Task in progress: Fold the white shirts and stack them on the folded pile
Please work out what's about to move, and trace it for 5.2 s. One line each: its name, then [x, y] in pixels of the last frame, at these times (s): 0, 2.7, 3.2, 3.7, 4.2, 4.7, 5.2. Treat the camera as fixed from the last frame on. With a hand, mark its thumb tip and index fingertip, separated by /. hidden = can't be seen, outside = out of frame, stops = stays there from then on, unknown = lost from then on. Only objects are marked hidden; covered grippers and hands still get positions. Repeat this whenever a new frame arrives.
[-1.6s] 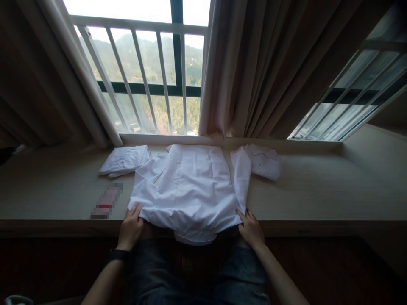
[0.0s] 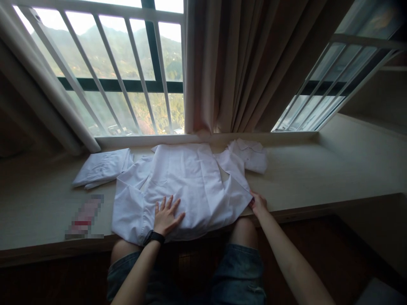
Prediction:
white long-sleeved shirt: [184, 190] hidden hidden [169, 188] [176, 195] [176, 191] [178, 192]
left hand: [183, 213]/[180, 200] [180, 209]/[180, 198] [207, 212]/[208, 201] [177, 205]/[179, 194] [176, 206]/[178, 192] [176, 205]/[179, 193] [186, 191]/[186, 184]

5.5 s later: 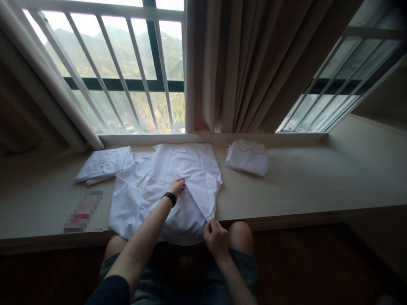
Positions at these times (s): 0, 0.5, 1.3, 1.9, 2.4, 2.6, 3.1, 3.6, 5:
left hand: [186, 182]/[186, 179] [184, 180]/[180, 174] [178, 152]/[177, 149] [179, 147]/[175, 145] [193, 202]/[193, 198] [205, 218]/[205, 211] [208, 229]/[209, 224] [187, 180]/[184, 174] [170, 149]/[168, 144]
right hand: [210, 225]/[209, 229] [205, 234]/[202, 233] [210, 183]/[211, 181] [210, 181]/[212, 181] [212, 181]/[212, 183] [212, 182]/[212, 183] [213, 184]/[213, 183] [215, 184]/[215, 185] [211, 181]/[212, 181]

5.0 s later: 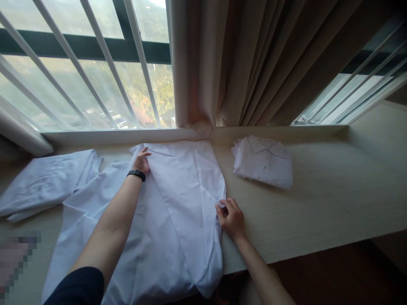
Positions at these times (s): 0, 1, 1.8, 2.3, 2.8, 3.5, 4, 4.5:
white long-sleeved shirt: [159, 216] [160, 225] [152, 235] [151, 248] [144, 267] [152, 247] [158, 238] [140, 284]
left hand: [153, 154]/[150, 146] [196, 285]/[201, 259] outside outside outside outside outside outside
right hand: [218, 206]/[218, 203] [218, 211]/[219, 207] [172, 259]/[174, 233] [172, 259]/[176, 233] unknown

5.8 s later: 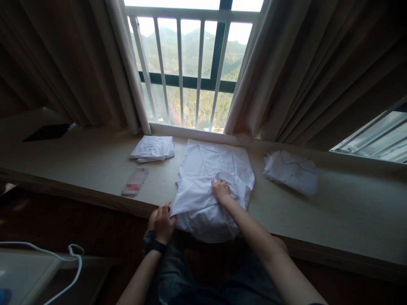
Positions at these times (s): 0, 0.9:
right hand: [216, 188]/[213, 180] [273, 142]/[282, 137]

